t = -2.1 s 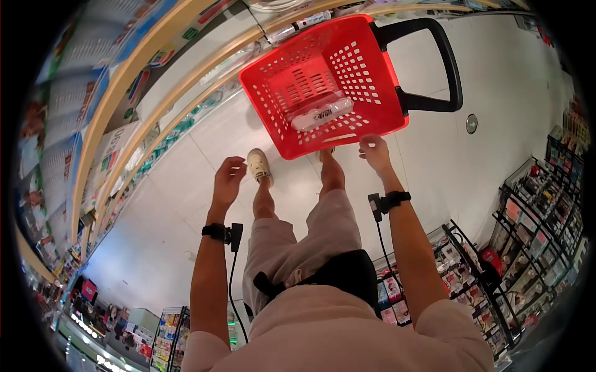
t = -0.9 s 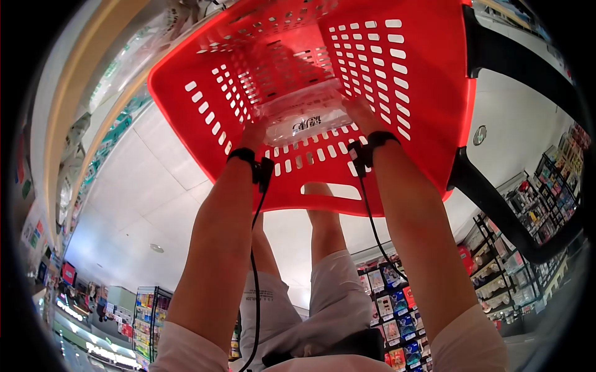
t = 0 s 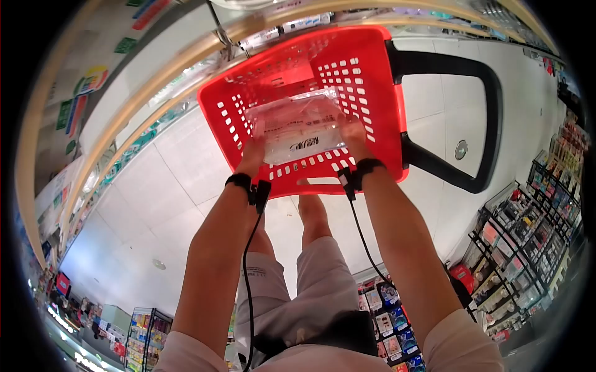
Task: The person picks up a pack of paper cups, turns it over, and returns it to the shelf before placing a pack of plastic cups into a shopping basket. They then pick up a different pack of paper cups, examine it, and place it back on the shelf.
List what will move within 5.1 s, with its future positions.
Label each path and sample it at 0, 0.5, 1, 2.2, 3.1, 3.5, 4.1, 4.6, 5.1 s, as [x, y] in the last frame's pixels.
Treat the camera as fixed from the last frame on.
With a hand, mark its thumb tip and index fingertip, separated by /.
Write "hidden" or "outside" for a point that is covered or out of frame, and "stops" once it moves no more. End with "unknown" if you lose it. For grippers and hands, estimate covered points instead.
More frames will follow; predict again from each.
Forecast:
white multipack of paper cups: [298, 126] [305, 165] [372, 293] outside hidden hidden outside outside outside
left hand: [264, 136]/[264, 140] [258, 215]/[249, 187] [264, 348]/[254, 298] outside unknown
right hand: [339, 114]/[344, 118] [369, 172]/[370, 162] [435, 288]/[452, 244] outside unknown

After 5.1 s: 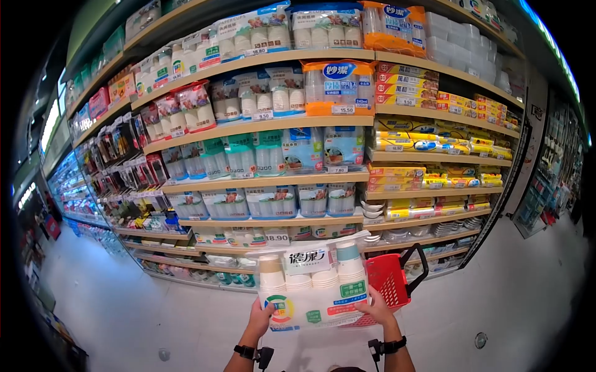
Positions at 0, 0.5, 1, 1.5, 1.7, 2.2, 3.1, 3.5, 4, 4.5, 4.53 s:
white multipack of paper cups: [313, 284] [218, 279] [148, 228] [134, 146] [136, 120] [137, 88] [161, 65] [143, 78] [145, 79] [151, 73] [152, 73]
left hand: [276, 304]/[274, 293] [194, 307]/[189, 282] [143, 257]/[137, 238] [124, 167]/[125, 154] [122, 138]/[123, 126] [120, 97]/[123, 86] [152, 87]/[153, 84] [131, 86]/[132, 78] [136, 86]/[130, 77] [139, 84]/[134, 74] [141, 83]/[135, 73]
right hand: [355, 303]/[357, 285] [271, 292]/[273, 281] [186, 231]/[203, 212] [163, 152]/[181, 123] [165, 120]/[182, 95] [157, 73]/[169, 59] [167, 51]/[170, 51] [156, 61]/[157, 63] [153, 72]/[159, 69] [160, 63]/[166, 57] [163, 61]/[168, 55]

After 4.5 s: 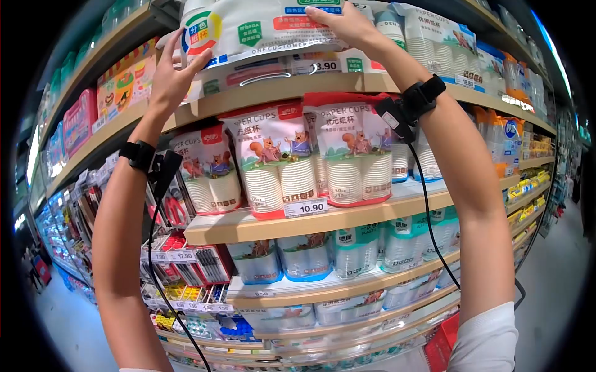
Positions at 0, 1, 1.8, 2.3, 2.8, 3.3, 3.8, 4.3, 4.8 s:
white multipack of paper cups: [270, 26] [373, 16] outside outside outside [263, 14] [207, 19] [207, 19] hidden
left hand: [209, 53]/[187, 31] [319, 56]/[291, 5] outside outside [233, 18]/[221, 17] [215, 15]/[201, 2] [170, 90]/[174, 82] [233, 190]/[236, 179] [295, 269]/[296, 265]
right hand: [310, 11]/[314, 10] [399, 31]/[408, 33] outside outside [307, 1]/[315, 0] outside [338, 28]/[344, 32] [396, 197]/[394, 203] [454, 348]/[452, 349]

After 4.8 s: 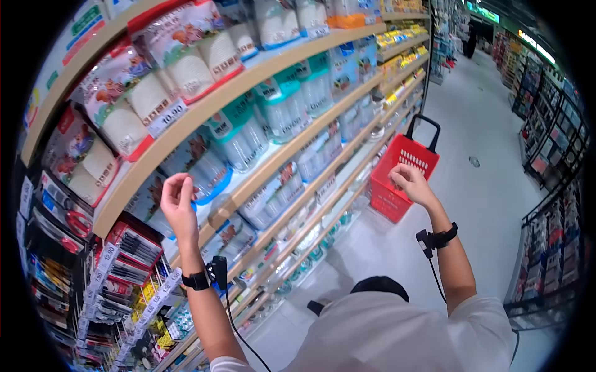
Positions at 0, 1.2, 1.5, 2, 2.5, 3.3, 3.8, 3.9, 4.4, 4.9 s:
left hand: [188, 180]/[188, 176] [371, 245]/[374, 246] [378, 215]/[381, 220] [382, 179]/[385, 189] [391, 185]/[399, 192] [416, 218]/[423, 219] [412, 218]/[418, 220] [414, 215]/[421, 217] [415, 203]/[425, 207] [428, 192]/[432, 200]
right hand: [392, 175]/[390, 178] [480, 240]/[477, 240] [490, 217]/[485, 224] [485, 184]/[488, 189] [462, 149]/[461, 145] [444, 149]/[443, 149] [446, 146]/[445, 147] [444, 140]/[443, 141] [438, 129]/[444, 129] [443, 124]/[447, 123]

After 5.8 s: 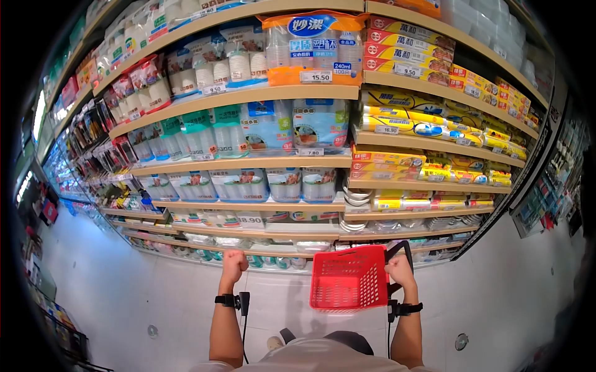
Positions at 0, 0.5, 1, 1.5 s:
left hand: [241, 257]/[240, 264] [251, 234]/[252, 244] [276, 182]/[262, 153] [208, 89]/[225, 78]
right hand: [394, 264]/[399, 269] [426, 238]/[427, 247] [394, 193]/[413, 163] [386, 105]/[387, 98]

